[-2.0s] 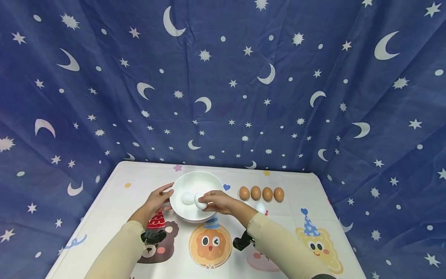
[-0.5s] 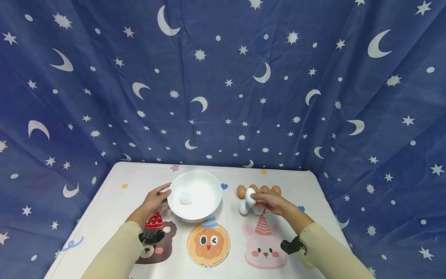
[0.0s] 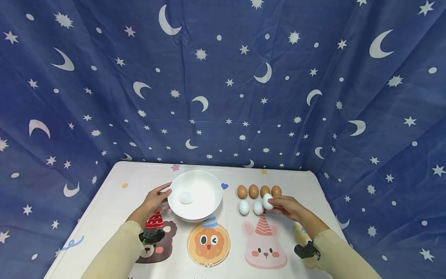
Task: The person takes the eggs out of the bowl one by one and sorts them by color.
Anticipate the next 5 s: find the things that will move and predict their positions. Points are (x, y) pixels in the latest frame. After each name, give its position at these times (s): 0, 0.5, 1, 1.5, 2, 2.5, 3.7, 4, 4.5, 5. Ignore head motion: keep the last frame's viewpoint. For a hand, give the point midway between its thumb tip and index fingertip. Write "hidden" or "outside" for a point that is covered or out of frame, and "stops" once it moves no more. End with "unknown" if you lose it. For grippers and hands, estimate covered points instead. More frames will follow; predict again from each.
right hand: (267, 200) (270, 206) (270, 207) (269, 207) (269, 207) (273, 200) (195, 188) (190, 191) (186, 193) (184, 198)

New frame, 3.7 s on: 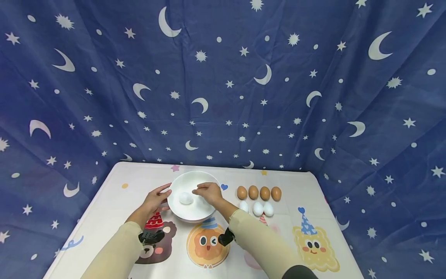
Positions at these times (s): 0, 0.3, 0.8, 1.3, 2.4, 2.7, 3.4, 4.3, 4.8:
white egg: (185, 198) (185, 198) (185, 198) (185, 200) (184, 201) (185, 202) (195, 200) (218, 202) (244, 197)
right hand: (195, 189) (189, 192) (185, 194) (183, 198) (182, 200) (183, 201) (193, 199) (218, 199) (244, 195)

